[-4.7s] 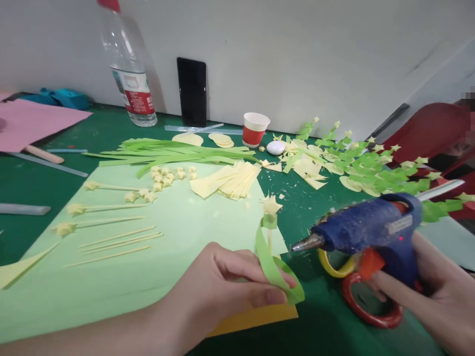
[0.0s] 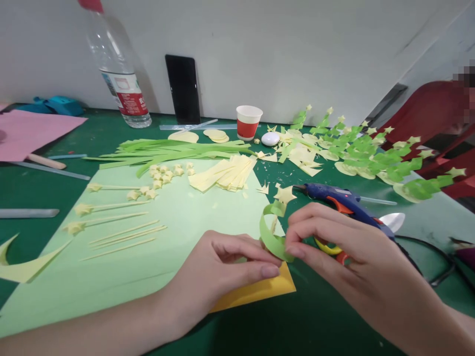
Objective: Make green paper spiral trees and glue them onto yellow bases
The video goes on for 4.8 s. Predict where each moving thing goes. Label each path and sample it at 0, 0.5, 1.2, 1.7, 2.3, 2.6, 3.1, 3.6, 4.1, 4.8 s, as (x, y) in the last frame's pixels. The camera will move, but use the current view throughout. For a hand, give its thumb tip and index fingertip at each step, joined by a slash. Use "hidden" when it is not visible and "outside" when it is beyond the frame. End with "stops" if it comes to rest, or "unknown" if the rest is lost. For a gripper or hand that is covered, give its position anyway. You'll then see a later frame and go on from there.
green paper spiral tree on a star-topped stick: (274, 228) (277, 228) (277, 228) (278, 226) (280, 227) (280, 231) (284, 236) stops
left hand: (281, 272)/(284, 268) (285, 273)/(285, 274) (282, 268)/(284, 275) (283, 268)/(282, 275) (285, 274)/(282, 285) (289, 287)/(288, 293) (291, 295)/(291, 296) (293, 304)/(297, 303) (294, 307)/(297, 306) (294, 311)/(308, 316)
right hand: (289, 237)/(294, 259) (289, 224)/(297, 246) (289, 224)/(299, 246) (287, 221)/(300, 241) (283, 223)/(298, 239) (289, 230)/(296, 234) (289, 237)/(283, 218) (287, 238)/(290, 245) (287, 234)/(286, 236) (282, 245)/(271, 223)

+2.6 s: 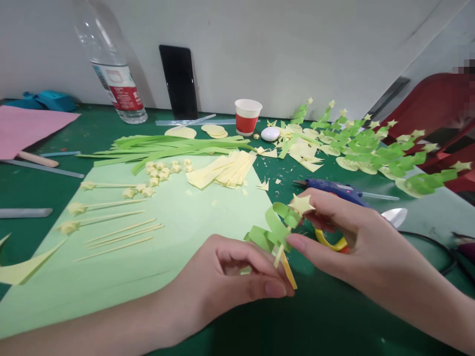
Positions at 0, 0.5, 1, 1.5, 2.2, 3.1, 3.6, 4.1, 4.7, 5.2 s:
green paper spiral tree on a star-topped stick: (281, 229) (285, 235) (286, 236) (286, 237) (286, 238) (284, 233) (285, 232) (281, 232) (278, 231) (277, 230)
left hand: (291, 287)/(290, 295) (293, 296)/(293, 298) (295, 305)/(300, 306) (296, 309)/(300, 309) (296, 312)/(312, 318) (289, 293)/(290, 301) (289, 279)/(271, 285) (290, 271)/(295, 285) (281, 270)/(297, 311) (281, 268)/(295, 300)
right hand: (290, 228)/(297, 232) (290, 235)/(284, 216) (288, 236)/(291, 243) (288, 232)/(287, 234) (283, 244)/(272, 220) (291, 221)/(290, 209) (288, 218)/(302, 229) (287, 227)/(295, 229) (280, 243)/(282, 220) (273, 237)/(283, 218)

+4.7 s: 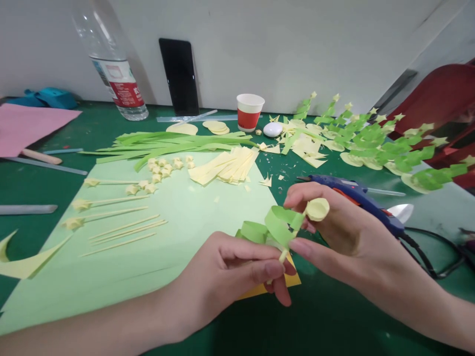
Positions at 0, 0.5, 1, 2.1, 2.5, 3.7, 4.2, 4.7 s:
green paper spiral tree on a star-topped stick: (283, 226) (282, 225) (281, 221) (322, 206) (332, 217) (307, 229) (305, 224) (298, 237)
left hand: (286, 266)/(303, 306) (286, 263)/(301, 296) (282, 250)/(303, 273) (277, 242)/(287, 287) (266, 238)/(262, 204) (274, 244)/(259, 265) (291, 265)/(282, 278) (301, 259)/(306, 316)
right hand: (284, 239)/(287, 216) (278, 233)/(287, 213) (303, 208)/(302, 197) (340, 193)/(362, 207) (347, 196)/(374, 218) (328, 204)/(347, 218) (332, 202)/(349, 217) (317, 220)/(330, 232)

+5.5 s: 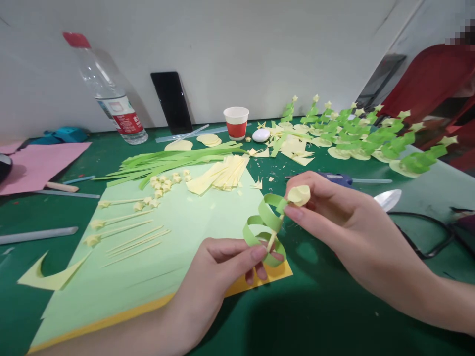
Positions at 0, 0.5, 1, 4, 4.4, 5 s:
blue hot glue gun: (335, 180) (335, 180) (338, 188) hidden (367, 185) (330, 184)
green paper spiral tree on a star-topped stick: (270, 227) (270, 225) (266, 222) (258, 223) (254, 216) (255, 217)
left hand: (272, 246)/(276, 272) (277, 252)/(277, 273) (273, 244)/(272, 263) (266, 238)/(269, 261) (262, 235)/(268, 256) (266, 238)/(264, 256)
right hand: (281, 206)/(291, 215) (279, 202)/(282, 199) (346, 185)/(350, 185) unknown

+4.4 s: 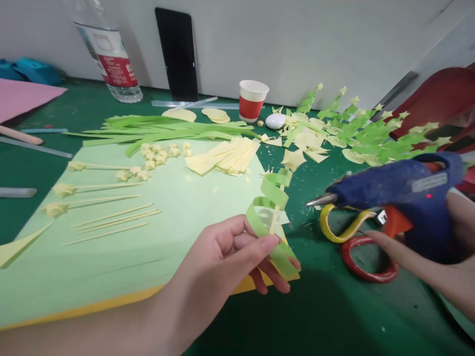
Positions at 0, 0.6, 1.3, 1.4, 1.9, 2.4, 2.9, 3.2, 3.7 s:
blue hot glue gun: (401, 193) (360, 185) (437, 224) stops
green paper spiral tree on a star-topped stick: (274, 209) (275, 211) (280, 216) (281, 215) (288, 218) (291, 214) (292, 211) (290, 208) (293, 207)
left hand: (284, 234)/(290, 261) (289, 238)/(281, 258) (295, 245)/(282, 266) (294, 245)/(283, 269) (294, 253)/(295, 266) (292, 250)/(263, 232) (293, 264)/(251, 249) (284, 246)/(248, 235) (276, 241)/(251, 235)
right hand: (366, 224)/(401, 222) (374, 196)/(374, 195) (293, 201)/(286, 188) (292, 204)/(286, 178) (299, 199)/(313, 205) (308, 189)/(319, 201) (308, 184)/(318, 192) (310, 185)/(324, 196) (311, 181)/(320, 192)

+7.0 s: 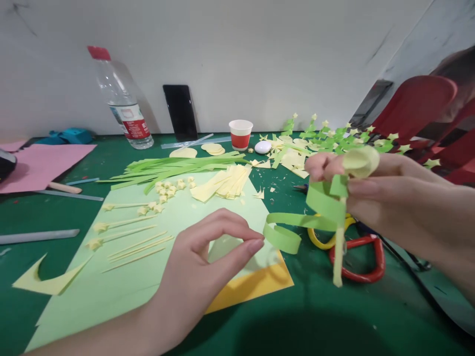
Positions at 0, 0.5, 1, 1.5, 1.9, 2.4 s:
green paper spiral tree on a star-topped stick: (328, 211) (325, 269) (319, 253) (328, 229) (303, 249) (285, 209)
left hand: (257, 242)/(262, 254) (254, 233)/(257, 247) (236, 208)/(237, 223) (211, 178)/(209, 175) (272, 246)/(274, 254) (281, 273)/(284, 270)
right hand: (327, 189)/(329, 201) (314, 262)/(339, 260) (314, 242)/(323, 244) (325, 211)/(336, 227) (300, 242)/(304, 244) (298, 185)/(304, 194)

